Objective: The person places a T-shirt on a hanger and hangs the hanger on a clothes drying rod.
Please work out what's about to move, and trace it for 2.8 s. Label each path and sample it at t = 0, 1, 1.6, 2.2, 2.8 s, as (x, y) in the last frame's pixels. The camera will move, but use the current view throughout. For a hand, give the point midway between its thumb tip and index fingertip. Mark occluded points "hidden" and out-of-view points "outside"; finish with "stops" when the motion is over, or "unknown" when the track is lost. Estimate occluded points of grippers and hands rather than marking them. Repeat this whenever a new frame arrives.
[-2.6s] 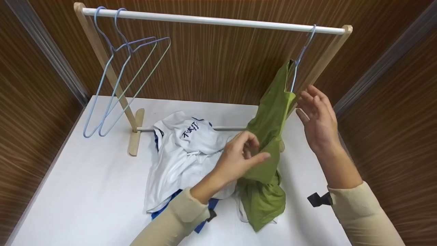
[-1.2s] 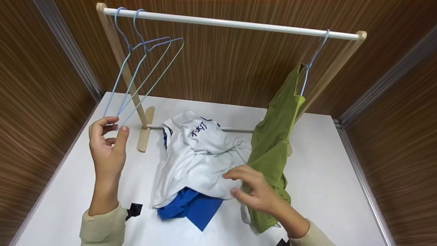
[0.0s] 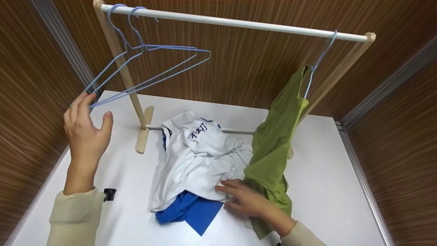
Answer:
light blue wire hanger: (145, 66) (150, 65) (144, 58) (149, 94) (149, 137)
white T-shirt with printed characters: (196, 159) (196, 159) (196, 159) (196, 159) (187, 158)
left hand: (106, 103) (141, 96) (137, 93) (135, 137) (134, 174)
right hand: (225, 194) (226, 193) (226, 195) (204, 175) (193, 157)

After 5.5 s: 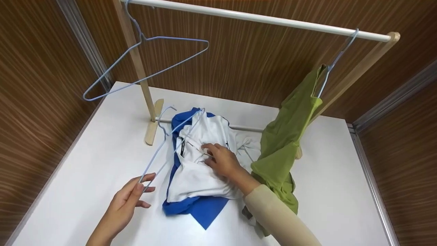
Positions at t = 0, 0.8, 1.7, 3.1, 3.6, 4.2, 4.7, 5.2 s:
light blue wire hanger: (169, 142) (168, 159) (165, 167) (181, 142) (185, 136) (194, 141) (198, 143) (207, 147)
white T-shirt with printed characters: (200, 159) (204, 161) (206, 161) (203, 163) (203, 164) (205, 164) (210, 167) (210, 171)
left hand: (152, 177) (146, 191) (141, 196) (164, 172) (165, 165) (169, 171) (171, 175) (174, 178)
right hand: (208, 152) (216, 147) (218, 139) (205, 150) (206, 151) (219, 130) (223, 126) (218, 132)

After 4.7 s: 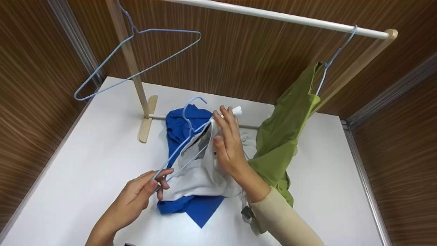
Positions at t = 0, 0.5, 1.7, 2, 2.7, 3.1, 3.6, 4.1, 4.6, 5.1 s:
light blue wire hanger: (195, 141) (203, 145) (215, 145) (218, 144) (221, 145) (224, 145) (226, 144) (228, 142) (230, 143) (233, 141)
white T-shirt with printed characters: (206, 165) (207, 170) (212, 170) (216, 168) (216, 169) (217, 169) (217, 170) (215, 169) (213, 171) (212, 172)
left hand: (167, 174) (170, 177) (199, 177) (193, 173) (188, 168) (185, 166) (191, 171) (185, 181) (177, 180) (180, 185)
right hand: (219, 124) (214, 130) (219, 130) (222, 130) (226, 131) (230, 131) (234, 131) (237, 129) (241, 127) (246, 126)

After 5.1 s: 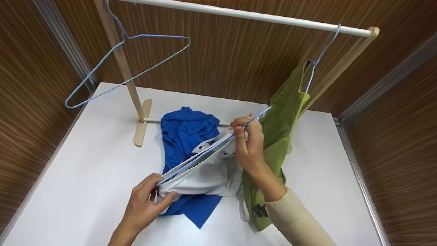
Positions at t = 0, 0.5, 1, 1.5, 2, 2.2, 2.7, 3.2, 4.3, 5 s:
light blue wire hanger: (227, 140) (226, 138) (223, 138) (218, 142) (215, 144) (213, 146) (210, 148) (205, 152) (194, 152) (188, 152)
left hand: (176, 185) (169, 184) (175, 175) (181, 168) (192, 163) (195, 161) (202, 156) (198, 160) (189, 162) (181, 163)
right hand: (239, 124) (239, 123) (234, 126) (225, 131) (220, 134) (218, 137) (208, 144) (201, 150) (218, 142) (226, 136)

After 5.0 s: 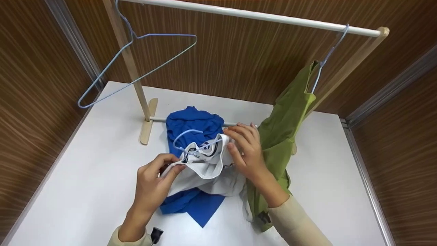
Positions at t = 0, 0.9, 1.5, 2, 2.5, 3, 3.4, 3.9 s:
light blue wire hanger: (193, 152) (199, 151) (205, 146) (210, 142) (213, 140) (216, 136) (219, 132) (219, 133)
left hand: (185, 162) (191, 164) (191, 162) (184, 165) (178, 166) (168, 170) (161, 168) (170, 160)
right hand: (231, 136) (212, 146) (221, 141) (228, 135) (232, 132) (235, 129) (238, 127) (238, 127)

